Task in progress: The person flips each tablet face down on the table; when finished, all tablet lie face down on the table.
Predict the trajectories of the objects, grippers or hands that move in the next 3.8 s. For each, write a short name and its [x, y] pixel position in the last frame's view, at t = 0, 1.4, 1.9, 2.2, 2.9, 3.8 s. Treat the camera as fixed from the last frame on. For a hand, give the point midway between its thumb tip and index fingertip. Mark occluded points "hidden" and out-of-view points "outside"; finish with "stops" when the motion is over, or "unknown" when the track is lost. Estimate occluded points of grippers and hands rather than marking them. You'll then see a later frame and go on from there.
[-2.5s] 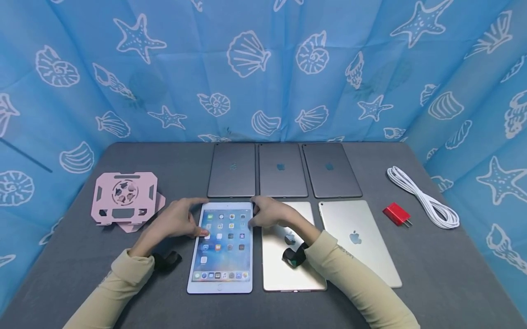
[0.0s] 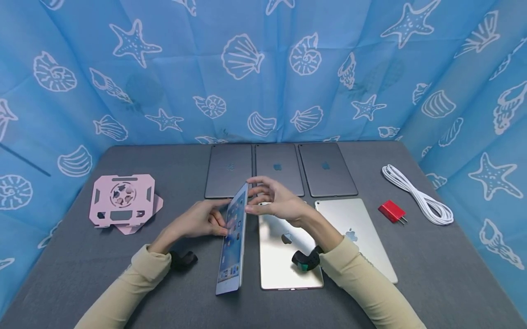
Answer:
gold tablet with white front: [233, 239] [236, 237] [228, 237] [222, 240] [214, 243] [223, 243]
left hand: [235, 216] [238, 196] [232, 192] [223, 195] [208, 207] [213, 213]
right hand: [252, 195] [242, 192] [244, 212] [244, 217] [243, 220] [250, 217]

